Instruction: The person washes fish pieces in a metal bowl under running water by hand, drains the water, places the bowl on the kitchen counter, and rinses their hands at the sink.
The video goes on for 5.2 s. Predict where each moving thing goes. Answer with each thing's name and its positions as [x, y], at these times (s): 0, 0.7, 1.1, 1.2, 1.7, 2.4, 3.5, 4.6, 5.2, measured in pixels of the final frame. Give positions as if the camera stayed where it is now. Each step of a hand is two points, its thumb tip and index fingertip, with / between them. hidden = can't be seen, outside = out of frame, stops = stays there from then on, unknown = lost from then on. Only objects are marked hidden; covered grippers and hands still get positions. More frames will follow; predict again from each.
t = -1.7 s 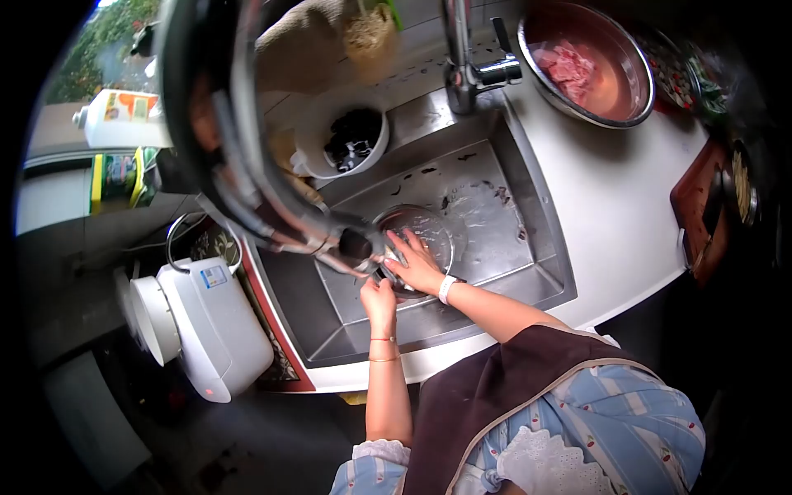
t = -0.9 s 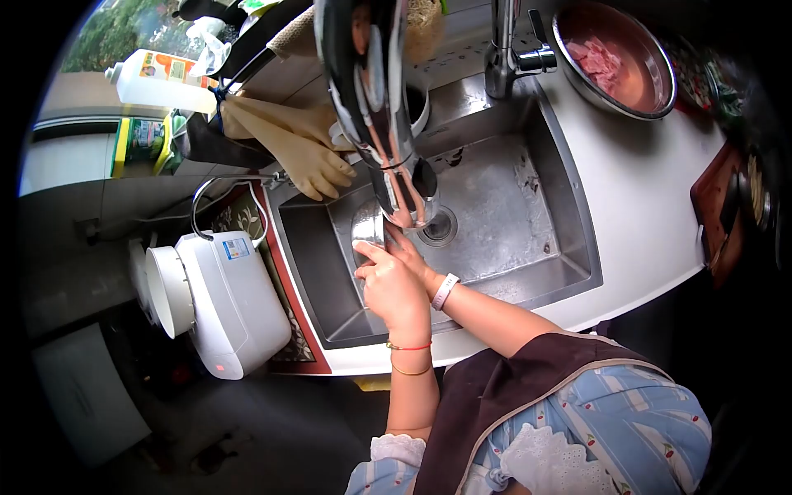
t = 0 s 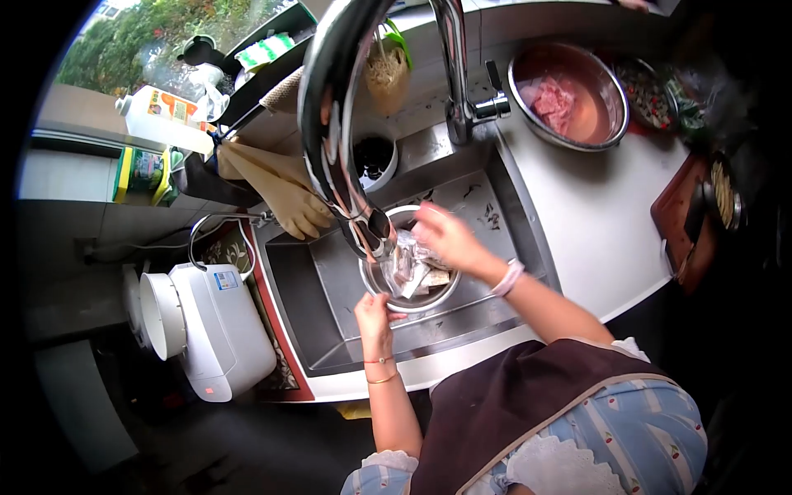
metal bowl for fish: [410, 260] [398, 262] [388, 268] [381, 272] [374, 271] [394, 270] [416, 271] [373, 271] [390, 266]
silvery fish pieces: [415, 266] [397, 270] [383, 281] [376, 286] [368, 281] [391, 276] [416, 276] [374, 271] [393, 270]
left hand: [385, 294]/[389, 293] [373, 302]/[379, 299] [364, 307]/[370, 302] [358, 311]/[364, 307] [354, 308]/[360, 302] [368, 306]/[376, 298] [384, 302]/[389, 302] [353, 311]/[356, 314] [371, 308]/[372, 311]
right hand: [420, 224]/[419, 208] [469, 120]/[460, 120] [350, 245]/[359, 266] [339, 242]/[350, 263] [374, 284]/[358, 272] [413, 247]/[391, 236] [399, 285]/[382, 272] [471, 262]/[466, 255] [519, 147]/[514, 135]

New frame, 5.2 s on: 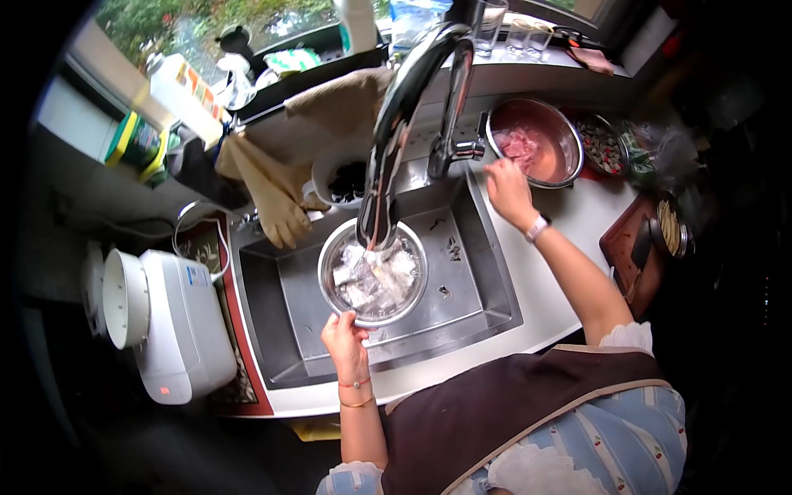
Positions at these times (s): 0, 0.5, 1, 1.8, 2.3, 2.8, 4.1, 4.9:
metal bowl for fish: [372, 272] [374, 269] [434, 266] [438, 264] [438, 264] [438, 264] [438, 264] [432, 272]
silvery fish pieces: [375, 276] [377, 274] [435, 267] [434, 264] [436, 260] [436, 253] [436, 259] [433, 268]
left hand: [351, 310]/[352, 314] [350, 305]/[347, 314] [405, 289]/[406, 287] [429, 250]/[430, 257] [427, 260]/[421, 260] [432, 251]/[432, 248] [434, 248]/[434, 253] [443, 316]/[452, 310]
right hand: [490, 180]/[488, 170] [481, 124]/[475, 111] [470, 252]/[466, 243] [433, 265]/[444, 253] [448, 250]/[456, 248] [440, 252]/[441, 249] [438, 252]/[446, 252] [465, 258]/[463, 249]

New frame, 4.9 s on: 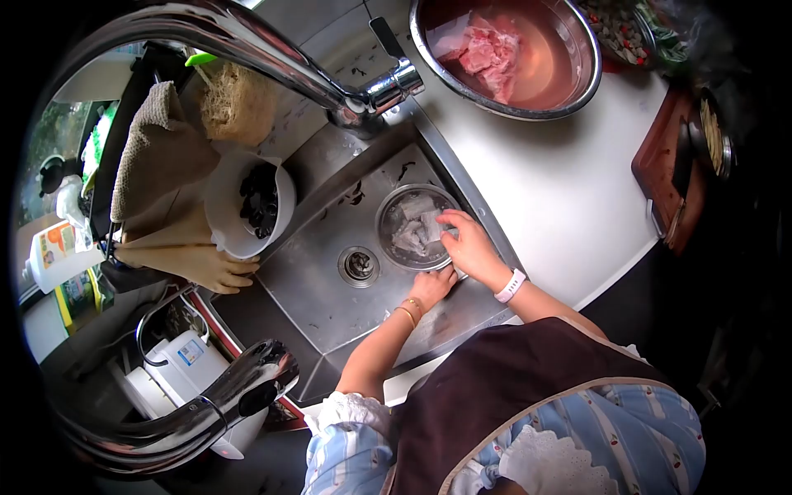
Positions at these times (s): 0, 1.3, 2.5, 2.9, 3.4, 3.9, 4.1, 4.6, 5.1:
metal bowl for fish: [418, 228] [358, 280] [257, 371] [248, 383] [233, 394] [231, 395] [230, 398] [228, 404] [229, 407]
silvery fish pieces: [417, 226] [352, 285] [255, 373] [244, 382] [236, 382] [235, 380] [234, 380] [234, 379] [234, 400]
left hand: [444, 283]/[453, 273] [347, 319]/[347, 317] [262, 410]/[241, 396] [256, 420]/[232, 406] [252, 434]/[229, 421] [255, 437]/[228, 423] [257, 439]/[229, 426] [262, 444]/[229, 431] [267, 446]/[231, 433]
right hand: [445, 234]/[441, 219] [372, 294]/[363, 257] [262, 371]/[253, 326] [251, 379]/[239, 335] [242, 389]/[229, 346] stops

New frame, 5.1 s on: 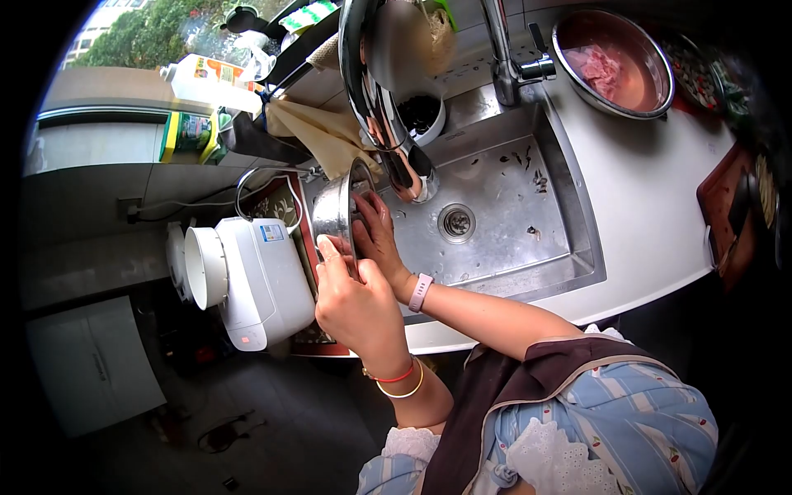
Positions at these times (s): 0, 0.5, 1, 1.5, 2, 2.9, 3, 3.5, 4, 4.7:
metal bowl for fish: [340, 217] [336, 219] [330, 217] [325, 221] [324, 220] [324, 226] [323, 226] [338, 228] [344, 222] [397, 245]
silvery fish pieces: [359, 202] [358, 198] [353, 191] hidden hidden hidden hidden hidden hidden [399, 246]
left hand: [354, 265]/[326, 239] [352, 268]/[326, 242] [345, 275]/[316, 244] [344, 281]/[313, 249] [344, 282]/[313, 250] [344, 279]/[346, 289] [346, 277]/[346, 287] [362, 271]/[362, 277] [363, 266]/[361, 265] [395, 281]/[388, 288]

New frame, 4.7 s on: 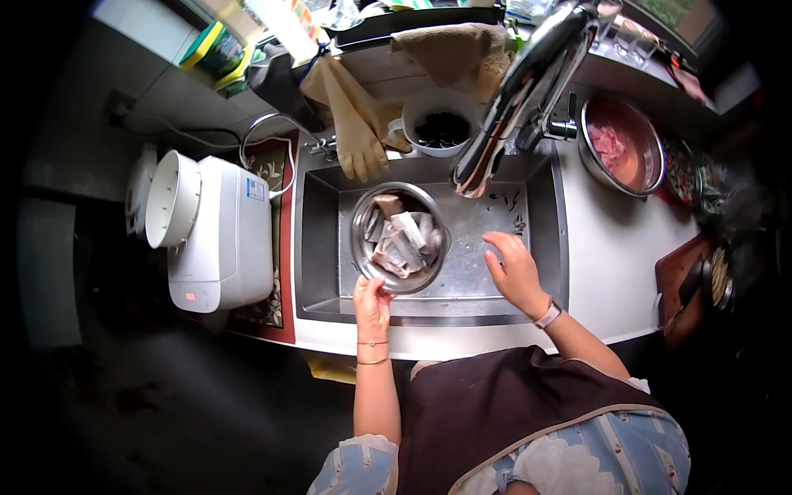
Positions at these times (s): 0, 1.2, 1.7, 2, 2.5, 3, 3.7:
metal bowl for fish: [398, 238] [554, 269] [684, 271] stops
silvery fish pieces: [400, 240] [551, 273] [681, 273] stops
left hand: [380, 275]/[372, 279] [500, 277]/[503, 273] [511, 277]/[510, 273] [490, 254]/[493, 256] [433, 254]/[438, 262] [434, 253]/[431, 248] [442, 292]/[431, 284]
right hand: [492, 255]/[488, 241] [581, 297]/[575, 307] [674, 291]/[667, 296] [655, 270]/[648, 270] [570, 143]/[554, 146] [493, 251]/[499, 249] [512, 298]/[514, 290]

